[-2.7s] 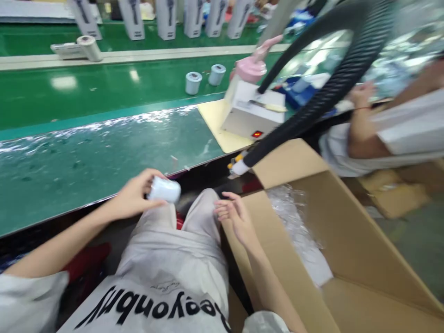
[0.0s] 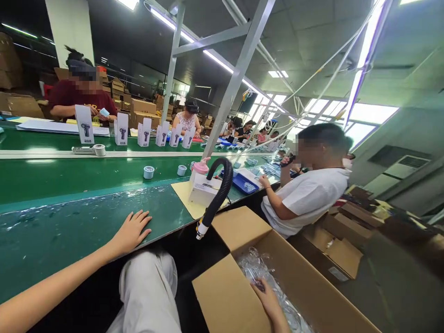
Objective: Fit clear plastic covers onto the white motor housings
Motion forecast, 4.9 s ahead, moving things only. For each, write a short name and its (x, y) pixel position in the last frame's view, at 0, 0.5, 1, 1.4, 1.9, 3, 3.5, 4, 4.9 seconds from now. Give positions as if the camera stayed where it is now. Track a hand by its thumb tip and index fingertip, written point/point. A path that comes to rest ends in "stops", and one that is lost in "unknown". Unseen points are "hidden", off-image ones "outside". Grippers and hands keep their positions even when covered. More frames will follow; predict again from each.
pale blue-white motor housing: hidden hidden hidden hidden hidden hidden (26, 228) (94, 246) (163, 286)
left hand: (149, 228)/(151, 219) (200, 247)/(204, 228) (205, 247)/(203, 241) (201, 239)/(198, 240) (201, 237)/(199, 239) (195, 225)/(201, 226) (55, 221)/(40, 218) (94, 229)/(98, 237) (164, 309)/(172, 273)
right hand: (249, 280)/(251, 281) (253, 290)/(254, 290) (250, 293)/(251, 293) (253, 297)/(252, 295) (252, 297)/(253, 298) (254, 291)/(256, 297) unknown

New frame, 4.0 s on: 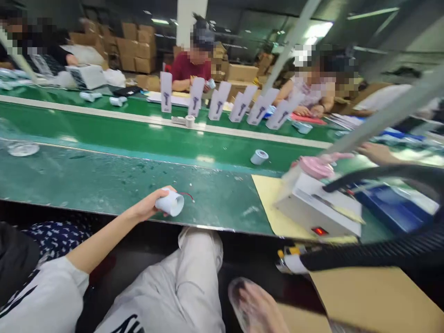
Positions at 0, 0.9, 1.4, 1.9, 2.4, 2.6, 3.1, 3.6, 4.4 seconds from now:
pale blue-white motor housing: (171, 203) (217, 280) (221, 280) (224, 287) (224, 290) (222, 289) (258, 273) (257, 267) (246, 307)
clear plastic cover: hidden (233, 290) (235, 291) (240, 298) (240, 301) (239, 303) (264, 291) (265, 288) (265, 331)
left hand: (173, 191)/(174, 197) (213, 304)/(229, 274) (216, 305)/(233, 263) (211, 314)/(239, 271) (207, 316)/(239, 273) (207, 317)/(237, 271) (269, 283)/(266, 258) (261, 281)/(262, 254) outside/(266, 288)

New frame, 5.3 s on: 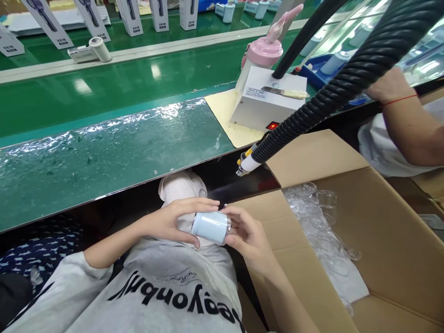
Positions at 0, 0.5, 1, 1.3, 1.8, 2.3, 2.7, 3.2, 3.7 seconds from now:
pale blue-white motor housing: (210, 227) (209, 228) (206, 222) (206, 223) (207, 228) (211, 230) (226, 202) (226, 187) (212, 224)
clear plastic cover: (227, 230) (226, 234) (223, 227) (222, 229) (221, 232) (227, 234) (238, 207) (238, 191) (229, 230)
left hand: (199, 252)/(221, 209) (198, 252)/(219, 210) (202, 242)/(213, 207) (202, 244)/(213, 204) (197, 246)/(213, 203) (197, 254)/(217, 205) (223, 208)/(226, 190) (224, 190)/(226, 178) (203, 249)/(218, 202)
right hand: (223, 236)/(219, 214) (226, 214)/(217, 224) (219, 214)/(213, 229) (213, 239)/(210, 227) (212, 242)/(210, 216) (212, 257)/(219, 212) (235, 202)/(230, 198) (231, 186)/(231, 185) (212, 250)/(221, 215)

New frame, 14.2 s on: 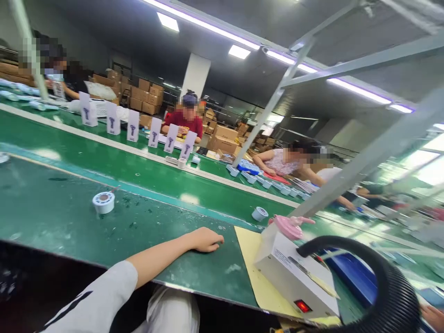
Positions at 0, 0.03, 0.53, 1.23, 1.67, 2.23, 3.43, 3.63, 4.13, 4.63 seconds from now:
pale blue-white motor housing: (103, 202) (103, 202) (108, 199) outside outside outside outside outside outside outside
left hand: (218, 248)/(222, 246) (218, 247)/(223, 245) (118, 194)/(108, 188) outside outside outside outside outside outside outside

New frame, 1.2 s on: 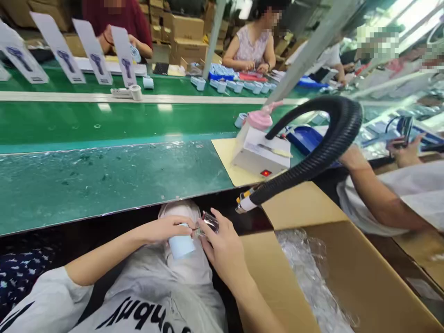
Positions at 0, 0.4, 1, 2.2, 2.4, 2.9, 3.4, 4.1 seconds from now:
pale blue-white motor housing: (181, 242) (190, 239) (195, 243) (198, 245) (198, 246) stops
clear plastic cover: (207, 225) (206, 243) (207, 248) (213, 253) stops
left hand: (195, 230)/(194, 237) (195, 262)/(200, 232) (192, 260)/(201, 228) (192, 268)/(204, 227) (192, 270)/(205, 229) (191, 273)/(207, 232) (189, 275)/(209, 235) (190, 272)/(207, 229)
right hand: (206, 234)/(197, 223) (205, 241)/(203, 251) (201, 261)/(200, 243) (207, 262)/(209, 242) (207, 264)/(210, 244) (205, 265)/(208, 244) (209, 255)/(207, 241) (214, 244)/(209, 242)

